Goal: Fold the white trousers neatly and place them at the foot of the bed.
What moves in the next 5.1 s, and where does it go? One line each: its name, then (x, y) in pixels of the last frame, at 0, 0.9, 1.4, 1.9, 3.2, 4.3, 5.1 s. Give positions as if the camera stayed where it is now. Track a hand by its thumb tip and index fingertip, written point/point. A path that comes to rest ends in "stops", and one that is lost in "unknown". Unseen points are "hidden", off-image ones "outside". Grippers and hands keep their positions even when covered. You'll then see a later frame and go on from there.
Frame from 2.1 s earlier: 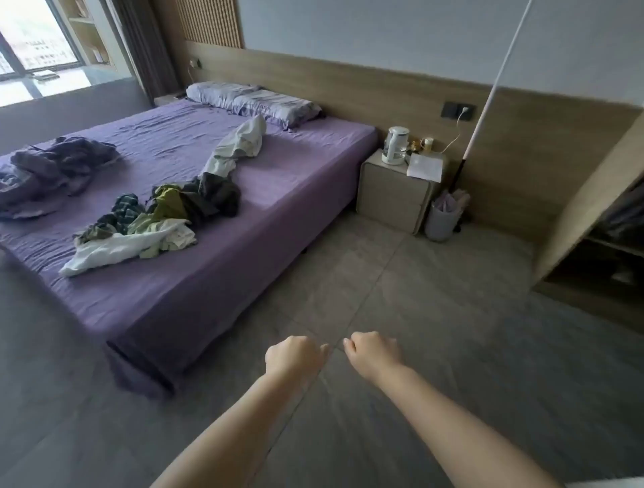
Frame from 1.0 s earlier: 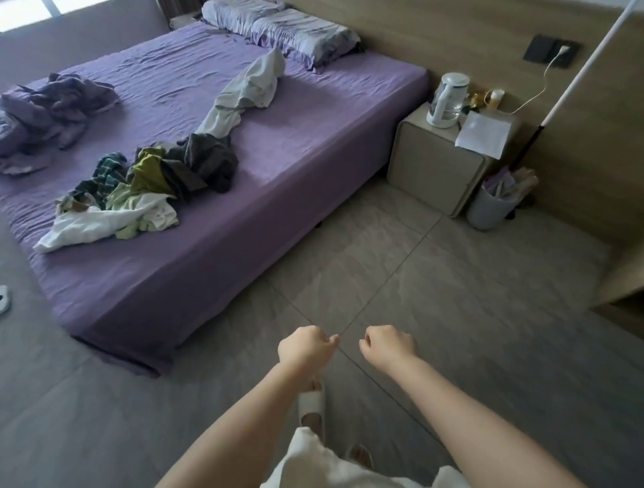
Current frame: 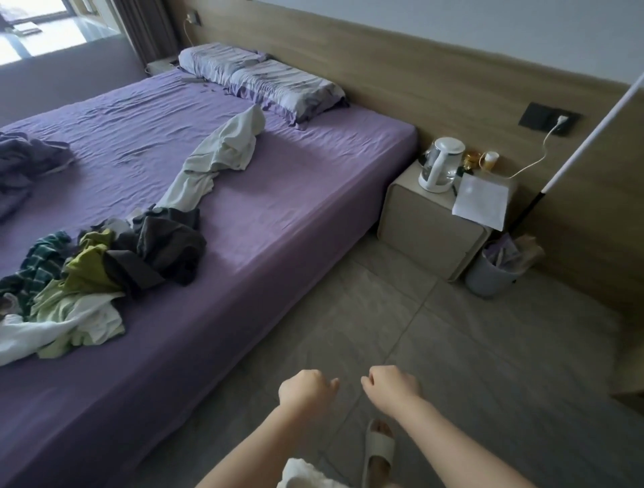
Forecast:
white trousers: (221, 151) (221, 151) (221, 151) (221, 151) (221, 151) (221, 151) (217, 129)
left hand: (334, 379)/(320, 398) (345, 269)/(335, 285) (324, 224)/(316, 239) (338, 187)/(335, 199) (270, 168)/(270, 177) (223, 132)/(223, 141) (209, 124)/(205, 125)
right hand: (366, 372)/(372, 382) (369, 258)/(374, 269) (346, 210)/(351, 219) (355, 174)/(360, 180) (290, 148)/(296, 151) (232, 119)/(234, 122) (209, 124)/(208, 128)

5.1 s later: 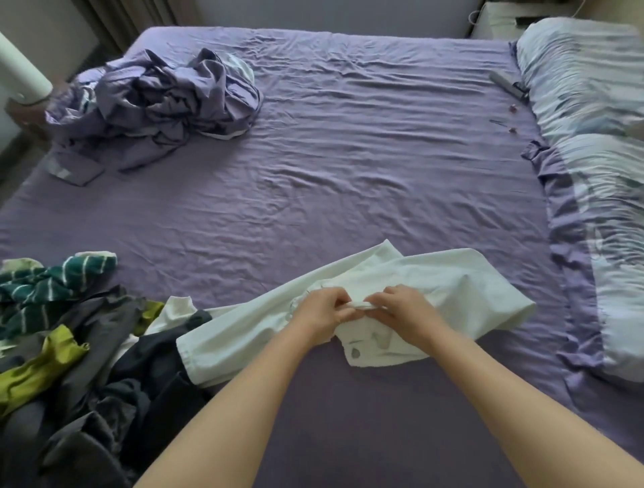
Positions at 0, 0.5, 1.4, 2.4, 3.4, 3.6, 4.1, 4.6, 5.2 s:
white trousers: (387, 297) (399, 328) (540, 469) outside hidden hidden hidden hidden hidden
left hand: (362, 312)/(350, 311) (463, 271)/(448, 248) outside unknown
right hand: (365, 306)/(363, 298) (474, 309)/(484, 263) unknown

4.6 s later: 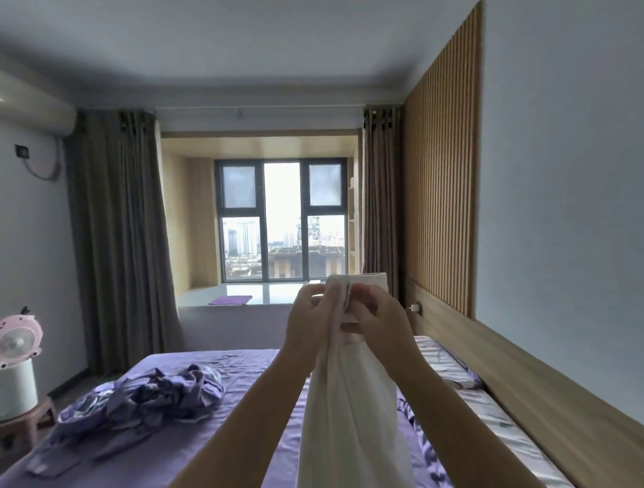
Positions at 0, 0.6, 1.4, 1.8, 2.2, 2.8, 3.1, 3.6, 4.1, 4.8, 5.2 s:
white trousers: (352, 402) (347, 353) (317, 460) outside outside outside outside outside outside outside outside
left hand: (340, 278)/(339, 288) (307, 240)/(319, 238) (324, 389)/(326, 363) (311, 416)/(301, 401) (271, 398)/(260, 403) (241, 465)/(234, 485) outside outside outside outside outside
right hand: (351, 300)/(341, 289) (372, 282)/(387, 263) (309, 407)/(313, 385) outside/(333, 480) (329, 469)/(346, 472) (305, 445)/(328, 459) outside outside outside outside outside

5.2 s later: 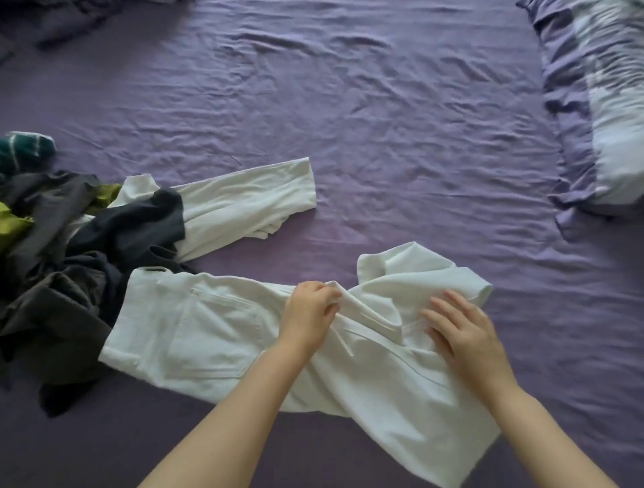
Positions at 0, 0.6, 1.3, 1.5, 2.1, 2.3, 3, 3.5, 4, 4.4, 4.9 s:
white trousers: (337, 352) (343, 356) (359, 338) (350, 337) (357, 337) (369, 333) (332, 310) (325, 310) (335, 312) (334, 309) (340, 298)
left hand: (334, 301)/(339, 298) (356, 307)/(353, 308) (385, 284)/(383, 272) (412, 365)/(412, 337) (418, 351)/(414, 331) (475, 330)/(461, 299) (195, 250)/(207, 203) (212, 259)/(220, 237) (352, 263)/(354, 243) (351, 257)/(345, 252) (462, 298)/(453, 276)
right hand: (430, 318)/(426, 313) (475, 300)/(471, 297) (497, 298)/(498, 278) (470, 382)/(480, 352) (500, 380)/(499, 383) (506, 297)/(514, 309) (247, 324)/(263, 262) (390, 313)/(387, 283) (465, 260)/(458, 235) (490, 249)/(493, 251) (513, 283)/(544, 257)

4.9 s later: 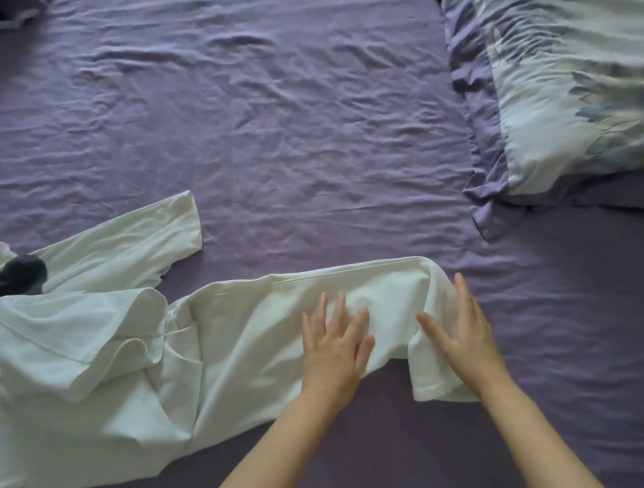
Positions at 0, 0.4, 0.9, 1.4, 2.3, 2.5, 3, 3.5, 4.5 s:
white trousers: (231, 357) (240, 350) (241, 348) (282, 326) (340, 323) (348, 327) (317, 330) (259, 350) (259, 350)
left hand: (369, 335)/(362, 307) (380, 362)/(393, 304) (409, 334)/(420, 315) (474, 266)/(473, 258) (479, 239)/(472, 234) (478, 237)/(477, 235) (473, 279)/(474, 258) (322, 316)/(321, 289) (359, 399)/(352, 359)
right hand: (417, 314)/(455, 273) (465, 277)/(467, 265) (447, 357)/(482, 328) (554, 324)/(561, 313) (536, 330)/(539, 329) (585, 332)/(566, 335) (578, 383)/(590, 368) (456, 310)/(460, 286) (409, 343)/(413, 310)

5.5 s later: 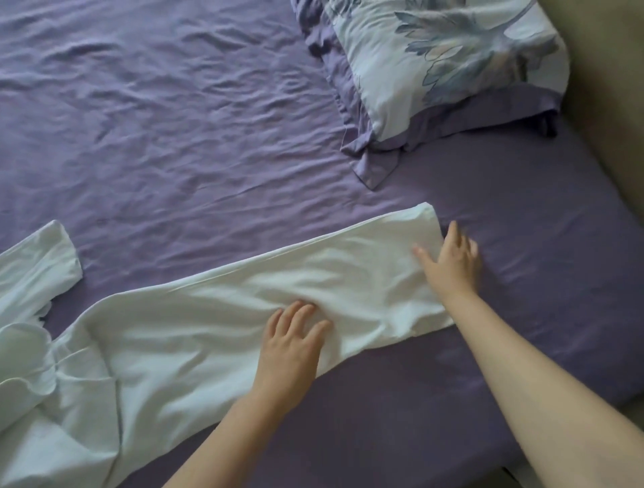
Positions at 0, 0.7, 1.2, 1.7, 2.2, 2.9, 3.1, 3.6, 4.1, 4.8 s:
white trousers: (191, 357) (242, 330) (217, 349) (217, 349) (217, 349) (169, 366) (162, 372) (121, 373) (238, 329) (302, 311)
left hand: (310, 357)/(322, 331) (403, 298)/(389, 259) (378, 295)/(366, 263) (257, 349)/(238, 316) (154, 384)/(154, 342) outside outside outside (276, 155)/(268, 143) (385, 195)/(386, 176)
right hand: (417, 248)/(454, 225) (425, 236)/(439, 240) (390, 279)/(384, 248) (284, 311)/(293, 283) (162, 374)/(181, 344) (11, 412)/(12, 382) outside (41, 276)/(51, 276) (428, 218)/(435, 229) (458, 264)/(467, 272)

